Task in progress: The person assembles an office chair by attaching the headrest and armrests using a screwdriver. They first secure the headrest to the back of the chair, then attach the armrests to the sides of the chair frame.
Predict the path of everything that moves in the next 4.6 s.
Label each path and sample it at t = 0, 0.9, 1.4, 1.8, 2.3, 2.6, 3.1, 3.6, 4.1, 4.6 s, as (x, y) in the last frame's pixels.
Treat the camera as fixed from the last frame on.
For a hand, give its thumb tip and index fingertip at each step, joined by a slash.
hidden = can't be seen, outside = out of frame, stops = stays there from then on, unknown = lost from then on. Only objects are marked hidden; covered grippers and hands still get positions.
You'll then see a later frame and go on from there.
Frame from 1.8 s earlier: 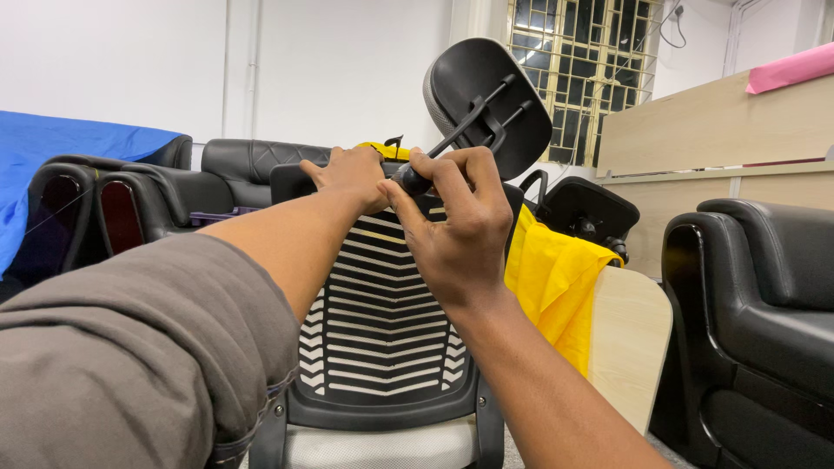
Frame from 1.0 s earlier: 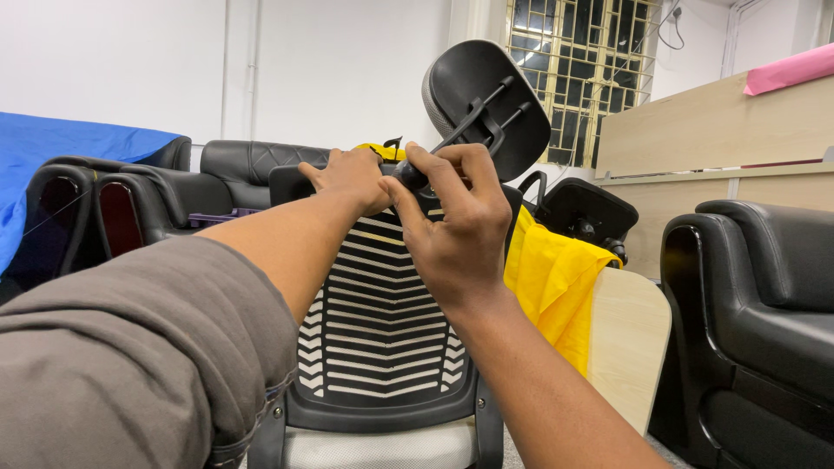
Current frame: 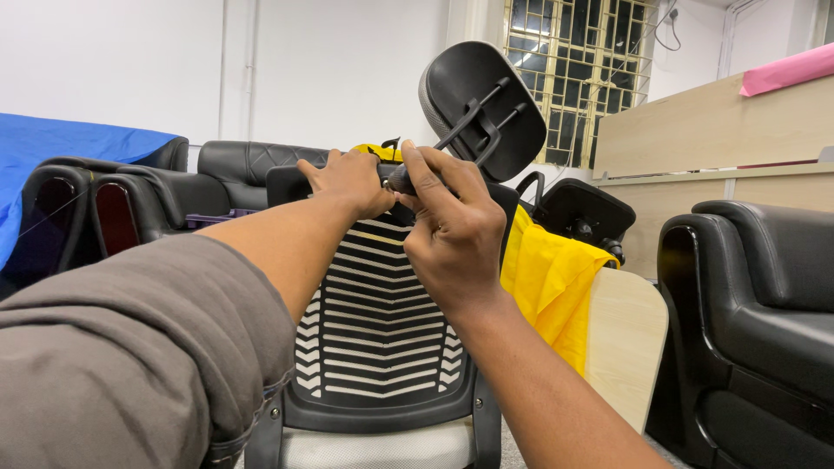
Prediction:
black-handled screwdriver: (403, 180) (407, 181) (429, 181) (426, 184) (422, 188) (430, 183) (423, 187) (420, 176) stops
right hand: (420, 198)/(403, 140) (396, 202)/(404, 152) (398, 176)/(444, 170) (389, 177)/(443, 186) (390, 185)/(440, 190) (401, 176)/(449, 184) (394, 183)/(442, 190) (409, 188)/(430, 147) (433, 200)/(432, 160) (408, 193)/(428, 157)

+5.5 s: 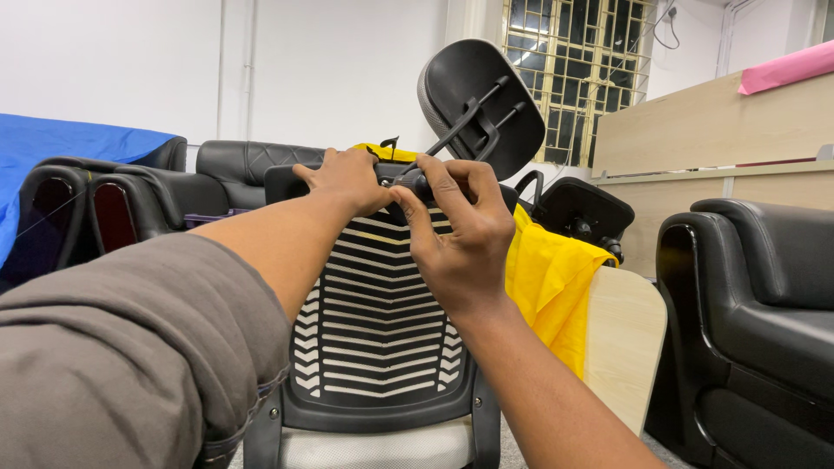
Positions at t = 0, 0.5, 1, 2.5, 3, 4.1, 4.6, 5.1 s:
black chair headrest with bracket: (477, 121) (477, 121) (477, 121) (477, 121) (477, 121) (461, 141) (466, 131) (473, 119)
black-handled screwdriver: (414, 184) (428, 176) (433, 180) (409, 167) (462, 237) (462, 244) (457, 249) (453, 247)
left hand: (402, 198)/(372, 178) (403, 198)/(378, 181) (401, 196)/(374, 176) (398, 196)/(374, 176) (398, 195)/(370, 163) (399, 188)/(374, 175) (391, 189)/(372, 188) (394, 185)/(382, 193)
right hand: (402, 191)/(420, 156) (409, 177)/(433, 142) (412, 178)/(439, 155) (408, 173)/(410, 130) (489, 170)/(497, 155) (442, 183)/(444, 189) (442, 187)/(445, 192) (444, 182)/(453, 181)

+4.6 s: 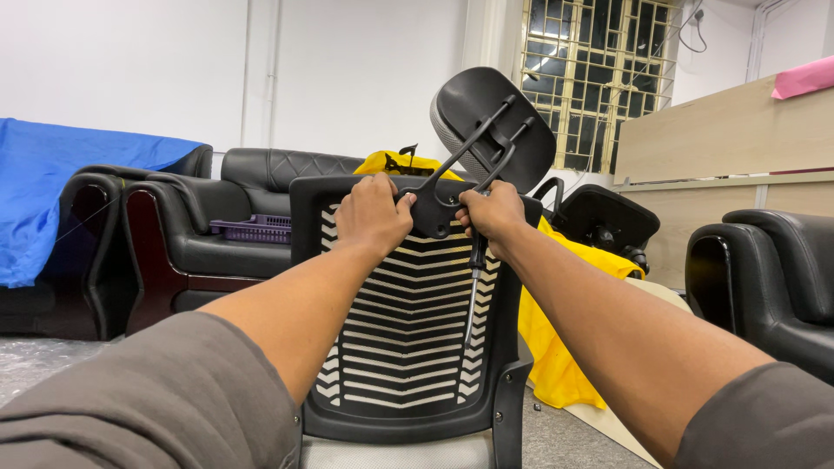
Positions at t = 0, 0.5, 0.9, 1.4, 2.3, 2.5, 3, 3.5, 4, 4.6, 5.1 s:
black chair headrest with bracket: (489, 141) (496, 128) (499, 127) (506, 129) (518, 140) (528, 156) (544, 180) (552, 219) (546, 268) (567, 302) (570, 317)
black-handled screwdriver: (477, 258) (473, 256) (473, 256) (475, 251) (482, 270) (492, 274) (525, 315) (565, 384) (619, 440) (664, 458) outside
small metal screw: hidden (413, 192) (412, 192) (412, 196) (412, 205) (418, 201) (453, 217) (529, 271) (571, 320) (591, 338) (606, 357)
left hand: (411, 198)/(391, 196) (414, 194)/(402, 201) (415, 196)/(399, 200) (421, 184)/(410, 196) (418, 210)/(405, 217) (412, 202)/(406, 212) (443, 205)/(440, 213) (514, 264)/(509, 261) (549, 319)/(541, 306) (571, 336)/(560, 331) (592, 371)/(571, 343)
right hand: (462, 195)/(465, 200) (464, 190)/(473, 189) (465, 190)/(469, 192) (465, 183)/(467, 186) (468, 197)/(473, 200) (472, 200)/(476, 207) (502, 237)/(505, 245) (524, 294)/(528, 298) (549, 345)/(552, 356) (587, 346)/(597, 334) (614, 365)/(618, 363)

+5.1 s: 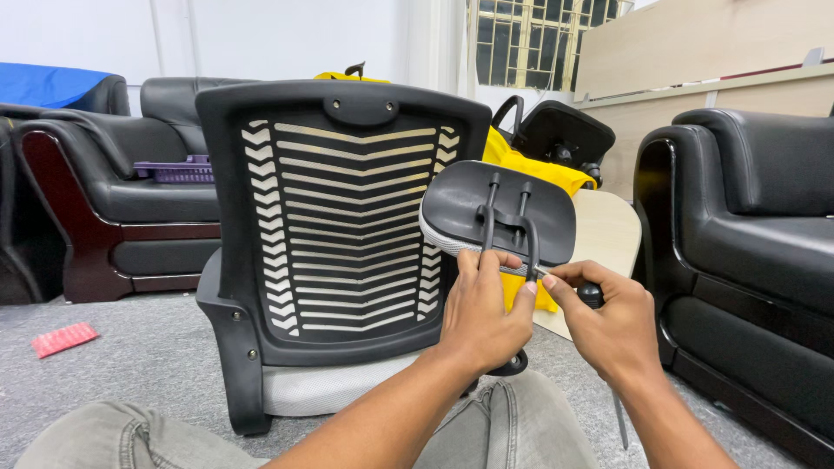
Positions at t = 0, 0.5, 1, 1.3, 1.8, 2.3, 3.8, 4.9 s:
black chair headrest with bracket: (500, 232) (547, 270) (559, 287) (560, 298) (568, 311) (568, 317) (704, 302) (814, 354)
black-handled screwdriver: (610, 375) (651, 436) outside outside outside outside outside (788, 439)
small metal screw: (541, 272) (619, 325) (642, 408) (650, 454) outside outside stops
left hand: (530, 288)/(511, 264) (575, 336)/(555, 300) (589, 348)/(566, 313) (587, 348)/(563, 315) (597, 363)/(571, 330) (595, 369)/(564, 332) (680, 449)/(628, 328) outside/(689, 408)
right hand: (551, 281)/(555, 279) (624, 335)/(621, 336) (652, 420)/(652, 423) (660, 466)/outside outside (656, 464)/outside (696, 359)/(700, 365) (745, 414)/(768, 423)

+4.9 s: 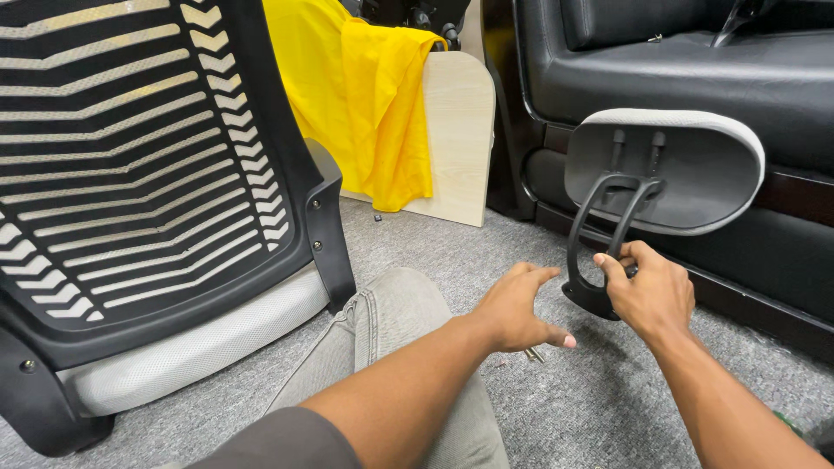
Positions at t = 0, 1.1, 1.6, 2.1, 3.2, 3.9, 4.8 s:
black chair headrest with bracket: (652, 189) (657, 219) (549, 341) stops
black-handled screwdriver: (632, 271) (673, 359) (553, 302) (428, 243) (275, 251) (252, 287) (263, 291)
left hand: (571, 349)/(553, 268) (543, 344)/(535, 279) (518, 327)/(508, 266) (415, 323)/(398, 262) (218, 291)/(179, 260) (155, 319)/(112, 296) (144, 318)/(106, 304)
right hand: (599, 259)/(617, 262) (607, 282)/(630, 288) (584, 261)/(594, 261) (428, 259)/(414, 234) (280, 247)/(280, 257) (252, 270)/(240, 289) (262, 275)/(251, 295)

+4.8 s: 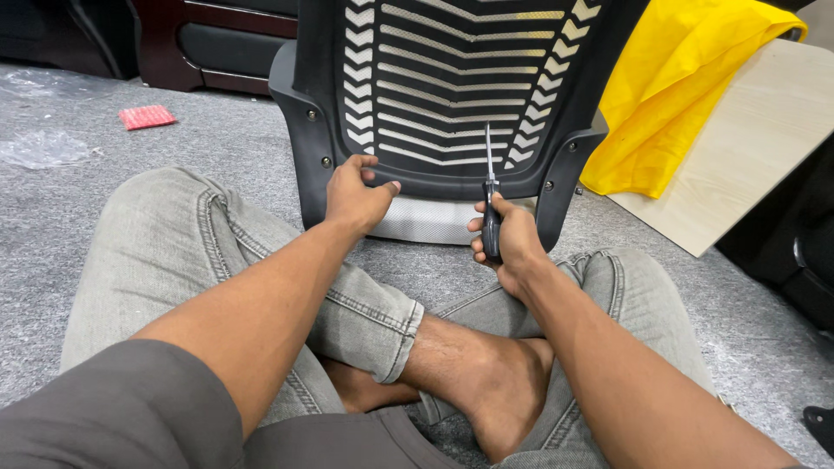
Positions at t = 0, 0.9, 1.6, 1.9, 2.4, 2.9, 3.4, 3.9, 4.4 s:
black-handled screwdriver: (491, 211) (483, 212) (473, 211) (469, 207) (438, 202) (420, 199) (423, 191) stops
black slatted-back office chair: (447, 94) (447, 88) (470, 90) (500, 94) (493, 92) (490, 96) stops
left hand: (395, 188)/(372, 164) (347, 162)/(304, 158) (362, 188)/(321, 175) (380, 207)/(360, 190) (370, 152)/(356, 134) (377, 146)/(349, 134) (385, 159)/(348, 137) (385, 159)/(347, 138) (385, 160)/(351, 144)
right hand: (499, 196)/(479, 210) (490, 197)/(470, 213) (478, 199)/(461, 215) (461, 206)/(462, 220) (437, 220)/(441, 200) (431, 213)/(422, 201) (437, 209)/(431, 190) (431, 198)/(421, 184) (431, 197)/(421, 194)

